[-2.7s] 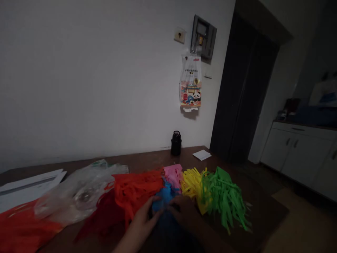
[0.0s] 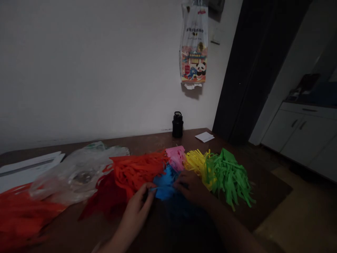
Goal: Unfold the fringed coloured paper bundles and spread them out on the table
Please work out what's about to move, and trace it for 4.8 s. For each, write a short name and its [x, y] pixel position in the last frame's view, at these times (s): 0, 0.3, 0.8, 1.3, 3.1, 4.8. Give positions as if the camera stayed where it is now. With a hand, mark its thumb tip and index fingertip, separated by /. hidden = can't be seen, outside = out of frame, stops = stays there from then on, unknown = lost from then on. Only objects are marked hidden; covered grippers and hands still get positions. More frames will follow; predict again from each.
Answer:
folded blue fringed paper bundle: [169, 189] [168, 187] [168, 187] [169, 188] [167, 194] [218, 147]
left hand: [157, 190]/[157, 192] [155, 190]/[155, 188] [158, 191]/[157, 189] [158, 192]/[160, 193] [153, 195]/[157, 180] unknown
right hand: [174, 185]/[173, 189] [171, 194]/[172, 192] [174, 191]/[174, 191] [175, 185]/[175, 184] [161, 179]/[160, 183] [236, 142]/[230, 139]

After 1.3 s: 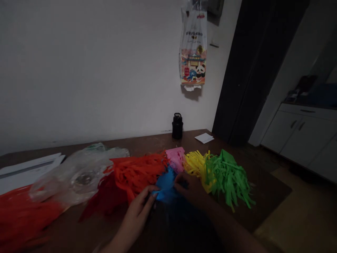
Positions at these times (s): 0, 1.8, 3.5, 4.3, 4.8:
folded blue fringed paper bundle: [168, 189] [168, 194] [218, 147] [165, 189] [165, 189]
left hand: [158, 194]/[159, 194] [153, 196]/[157, 181] unknown
right hand: [175, 186]/[174, 185] [161, 181]/[159, 184] [235, 143]/[229, 140] outside outside

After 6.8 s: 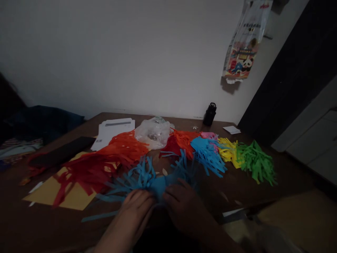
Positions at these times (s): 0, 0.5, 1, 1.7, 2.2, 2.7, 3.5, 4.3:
blue fringed paper sheet: [161, 187] [161, 189] [165, 194] [161, 198] [163, 197] [161, 198] [163, 197] [159, 192]
left hand: [152, 206]/[159, 207] [151, 213]/[159, 215] [150, 190]/[152, 193] [147, 191]/[155, 186] [150, 199]/[156, 199] [153, 196]/[160, 194] [145, 199]/[149, 206] [123, 185]/[135, 179]
right hand: [168, 207]/[162, 200] [172, 203]/[167, 202] [181, 189]/[179, 193] [170, 200]/[170, 201] [171, 196]/[171, 198] [165, 194]/[163, 193] [178, 200]/[181, 203] [180, 188]/[180, 189]

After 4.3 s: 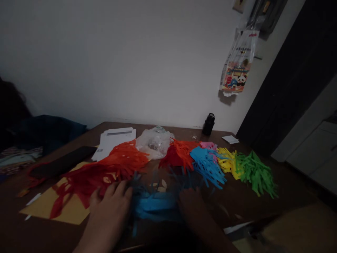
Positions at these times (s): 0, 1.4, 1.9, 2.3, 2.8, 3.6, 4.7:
blue fringed paper sheet: [158, 205] [163, 206] [168, 204] [167, 207] [164, 207] [163, 204] [167, 205]
left hand: [123, 197]/[135, 190] [150, 205]/[160, 198] [159, 208]/[160, 213] [153, 208]/[157, 212] [154, 204]/[158, 212] [158, 202]/[159, 210] unknown
right hand: [180, 200]/[180, 202] [171, 210]/[172, 213] [176, 214]/[177, 217] [182, 207]/[182, 213] [171, 207]/[173, 210] [165, 203]/[169, 209] [176, 202]/[175, 204]

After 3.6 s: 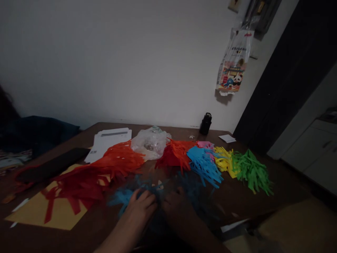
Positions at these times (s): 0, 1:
right hand: [161, 205]/[166, 210] [173, 203]/[172, 205]

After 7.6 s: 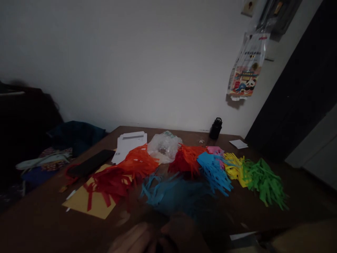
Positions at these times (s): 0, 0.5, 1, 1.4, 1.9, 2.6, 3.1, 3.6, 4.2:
blue fringed paper sheet: [174, 195] [174, 195] [174, 195] [174, 195] [174, 195] [174, 191] [176, 193] [170, 210] [175, 209]
blue fringed paper tassel: hidden hidden [176, 228] hidden hidden [102, 168] stops
right hand: [166, 242]/[162, 240] [162, 244]/[158, 243] [178, 223]/[174, 216] [181, 230]/[180, 225] [202, 238]/[199, 240] [183, 208]/[178, 212] [180, 210]/[173, 208] [186, 218]/[180, 218] [190, 215]/[184, 219]

